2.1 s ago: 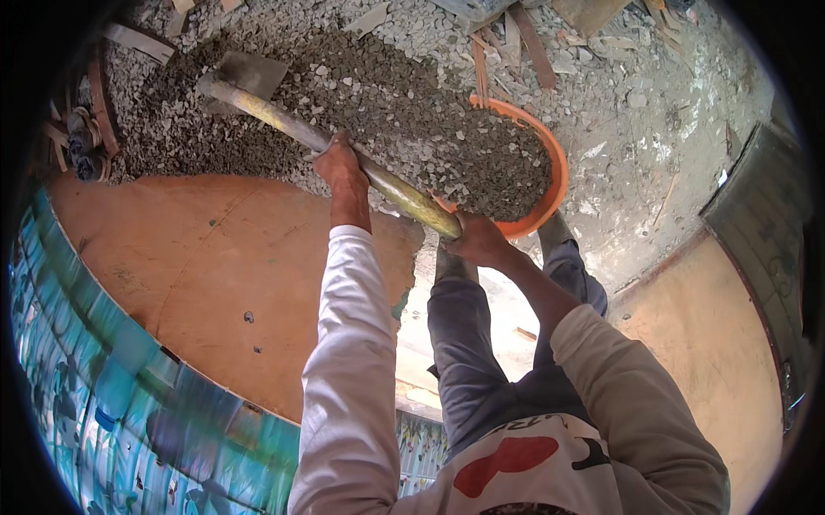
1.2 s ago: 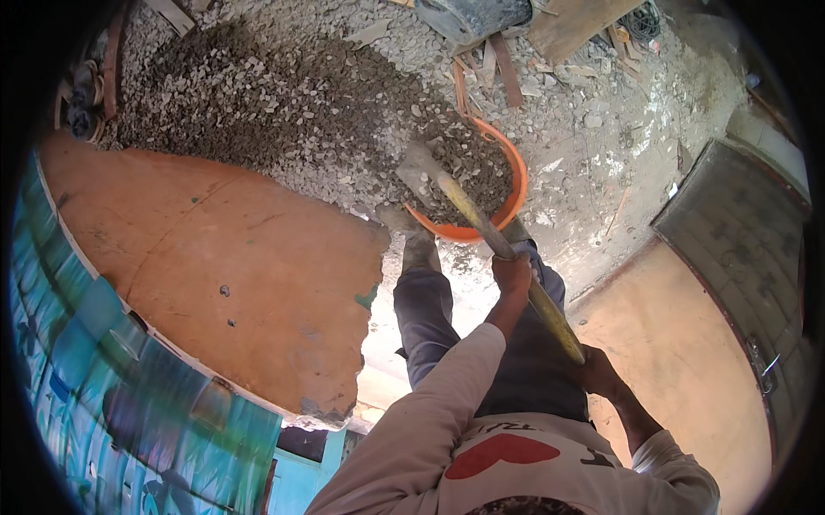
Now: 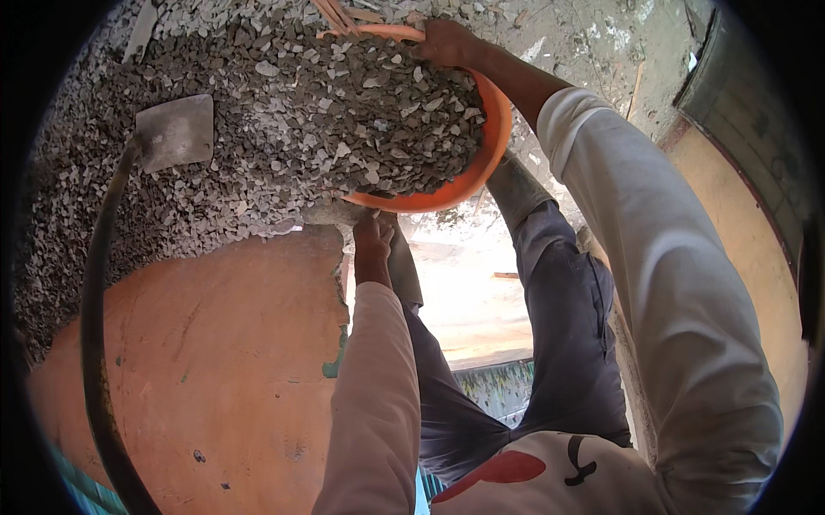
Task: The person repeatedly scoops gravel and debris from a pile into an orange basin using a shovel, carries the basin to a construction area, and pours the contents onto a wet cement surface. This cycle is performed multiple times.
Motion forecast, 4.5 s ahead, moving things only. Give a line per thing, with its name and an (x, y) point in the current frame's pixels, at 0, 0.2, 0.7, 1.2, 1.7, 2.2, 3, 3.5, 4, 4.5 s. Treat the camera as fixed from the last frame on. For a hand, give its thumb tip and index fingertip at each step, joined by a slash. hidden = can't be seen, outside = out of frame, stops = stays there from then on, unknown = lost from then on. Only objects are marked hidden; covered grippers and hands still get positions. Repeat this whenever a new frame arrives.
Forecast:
orange plastic scoop basin: (415, 118) (412, 125) (390, 151) (373, 370) hidden hidden hidden hidden hidden hidden
left hand: (374, 206)/(376, 207) (382, 202)/(380, 200) (358, 215)/(359, 214) (301, 441)/(307, 439) unknown
right hand: (413, 51)/(427, 44) (394, 53)/(410, 57) (400, 96)/(414, 90) (562, 442)/(558, 382) unknown

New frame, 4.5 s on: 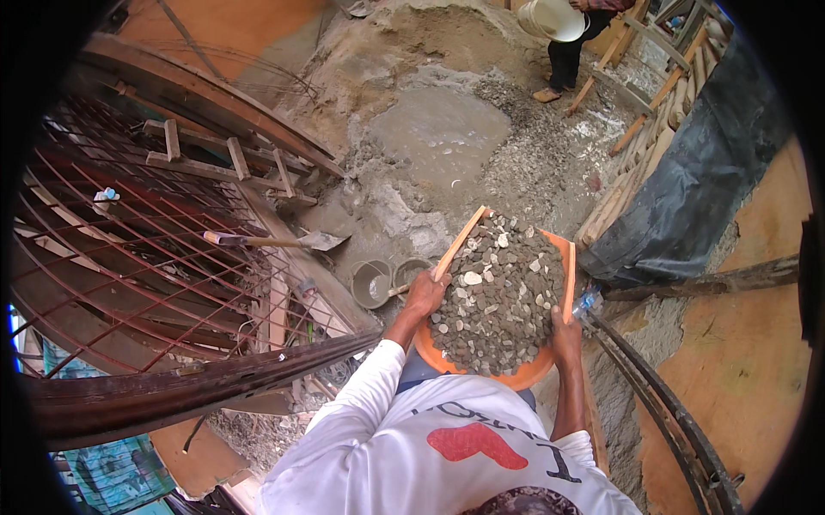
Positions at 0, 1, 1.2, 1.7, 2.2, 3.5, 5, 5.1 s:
orange plastic scoop basin: (498, 299) (468, 159) (465, 149) (457, 86) (513, 79) (506, 82) (454, 210) (451, 238)
left hand: (448, 276)/(442, 276) (419, 151)/(424, 175) (412, 152)/(421, 175) (403, 97)/(411, 107) (468, 74)/(474, 89) (453, 85)/(463, 98) (453, 270)/(450, 268) (467, 290)/(464, 286)
right hand: (556, 309)/(553, 315) (513, 143)/(519, 156) (500, 128)/(508, 141) (470, 44)/(482, 54) (539, 53)/(544, 63) (545, 62)/(546, 71) (456, 148)/(468, 155) (470, 163)/(481, 167)

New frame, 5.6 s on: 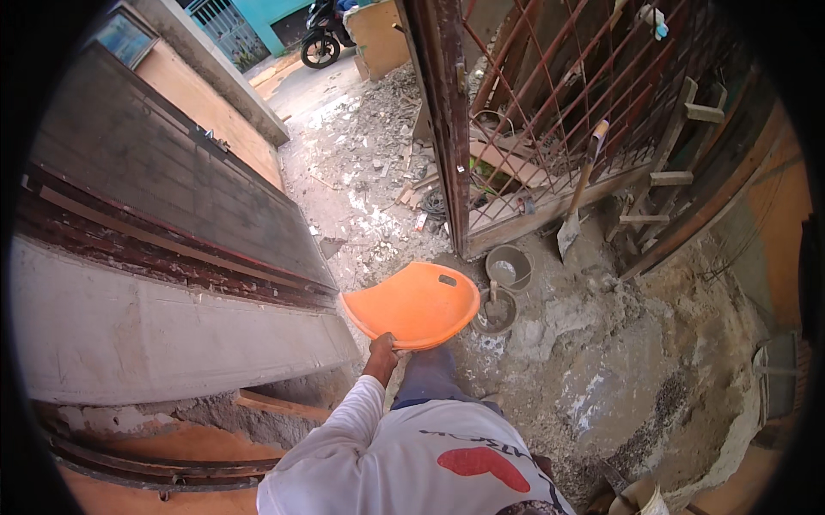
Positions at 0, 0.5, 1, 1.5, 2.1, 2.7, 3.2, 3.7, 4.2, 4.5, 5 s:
orange plastic scoop basin: (412, 306) (343, 254) (326, 226) (298, 174) (289, 128) (290, 93) (343, 61) (366, 68) (373, 55) (375, 52) (355, 70)
left hand: (390, 336)/(390, 334) (337, 293)/(334, 293) (327, 265)/(320, 268) (293, 203)/(290, 207) (275, 152)/(272, 156) (271, 118)/(271, 119) (303, 69)/(307, 77) (311, 69)/(314, 75) (299, 73)/(300, 80) (318, 58)/(319, 64) (341, 58)/(342, 61)
right hand: (528, 451)/(527, 454) (499, 288)/(498, 294) (493, 246)/(496, 251) (463, 248)/(467, 255) (422, 205)/(425, 204) (323, 86)/(330, 95) (354, 75)/(357, 80) (365, 82)/(370, 88) (377, 65)/(381, 70) (374, 61)/(378, 67) (341, 73)/(346, 76)

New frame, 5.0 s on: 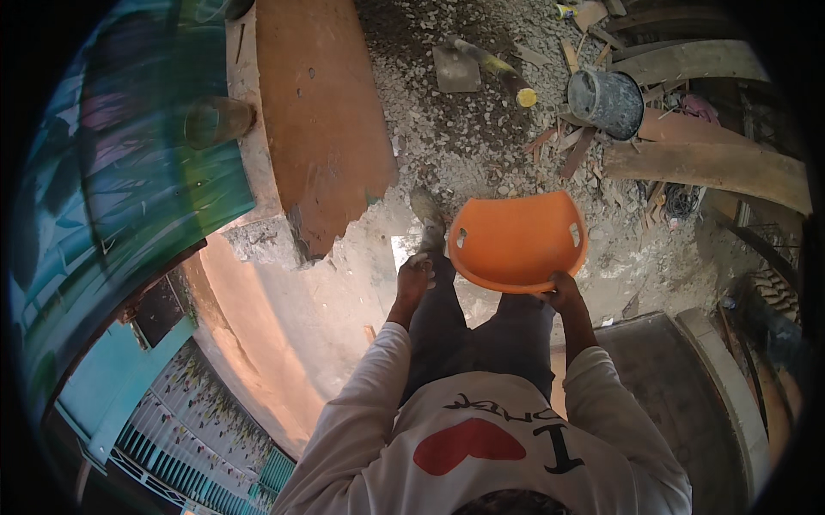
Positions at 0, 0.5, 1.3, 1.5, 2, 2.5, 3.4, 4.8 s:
long-handled hoe (shovel): (487, 64) (487, 64) (477, 97) (463, 143) (504, 221) (487, 210) (463, 212) (414, 150)
left hand: (430, 261)/(428, 257) (429, 282)/(426, 279) (498, 84)/(490, 84) (478, 119)/(473, 119) (513, 219)/(510, 219) (507, 220)/(502, 217) (467, 202)/(466, 204) (415, 144)/(411, 146)
right hand: (543, 282)/(545, 268) (536, 267)/(536, 265) (518, 111)/(494, 114) (484, 207)/(484, 206) (516, 316)/(515, 315) (511, 320)/(513, 316) (494, 295)/(496, 298) (447, 237)/(449, 239)

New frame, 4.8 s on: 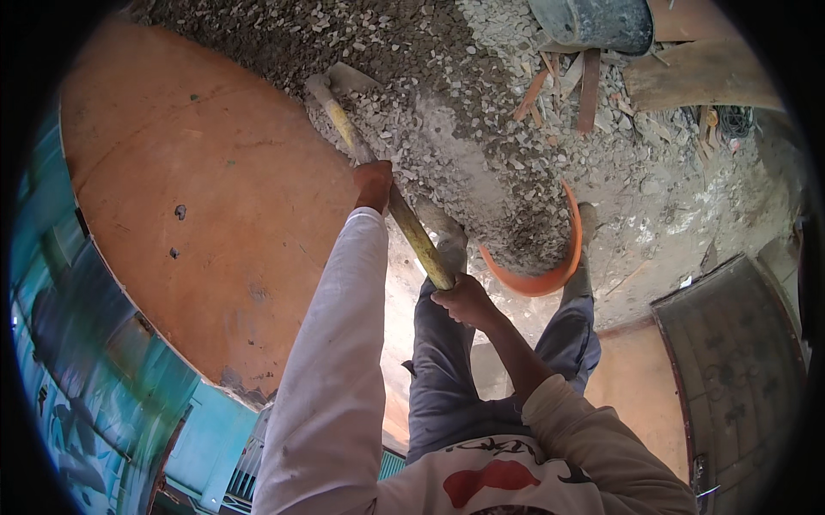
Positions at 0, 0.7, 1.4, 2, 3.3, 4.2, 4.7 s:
long-handled hoe (shovel): (376, 180) (530, 293) (383, 118) (473, 188) (381, 128) (526, 308) (454, 221)
left hand: (382, 167)/(379, 170) (541, 290)/(538, 289) (407, 105)/(405, 111) (492, 189)/(491, 190) (405, 122)/(401, 128) (551, 316)/(546, 317) (487, 233)/(485, 236)
right hand: (433, 298)/(442, 293) (579, 410)/(583, 401) (476, 253)/(483, 241) (520, 325)/(528, 320) (432, 260)/(450, 245) (576, 420)/(585, 409) (520, 373)/(526, 356)

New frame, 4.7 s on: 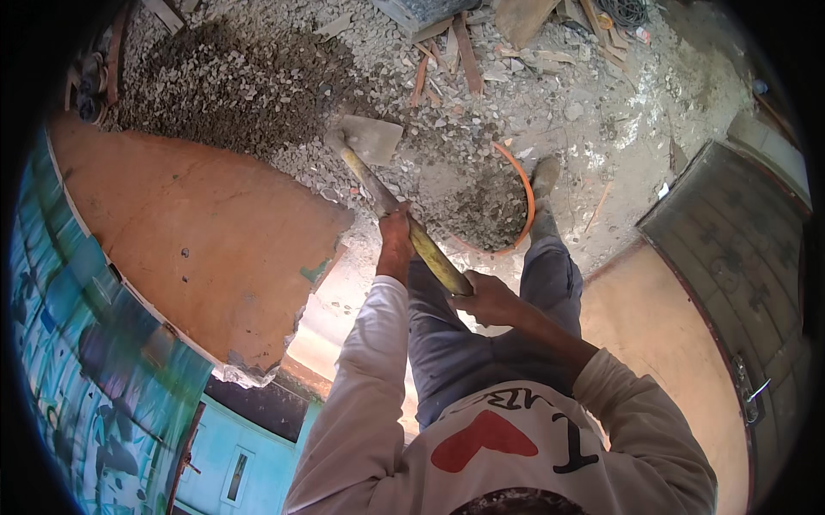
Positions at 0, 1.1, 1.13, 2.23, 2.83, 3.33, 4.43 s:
long-handled hoe (shovel): (393, 209) (317, 129) stops
orange plastic scoop basin: (485, 200) (493, 199) (495, 198) (459, 206) (758, 160) (776, 150) hidden
left hand: (408, 203)/(408, 207) (449, 232)/(453, 236) (447, 231)/(452, 234) (410, 254)/(406, 248) (759, 154)/(728, 107) unknown
right hand: (454, 300)/(466, 288) (511, 162)/(521, 166) (509, 162)/(520, 167) (516, 188)/(517, 195) (786, 203)/(756, 206) (788, 211)/(772, 209) unknown

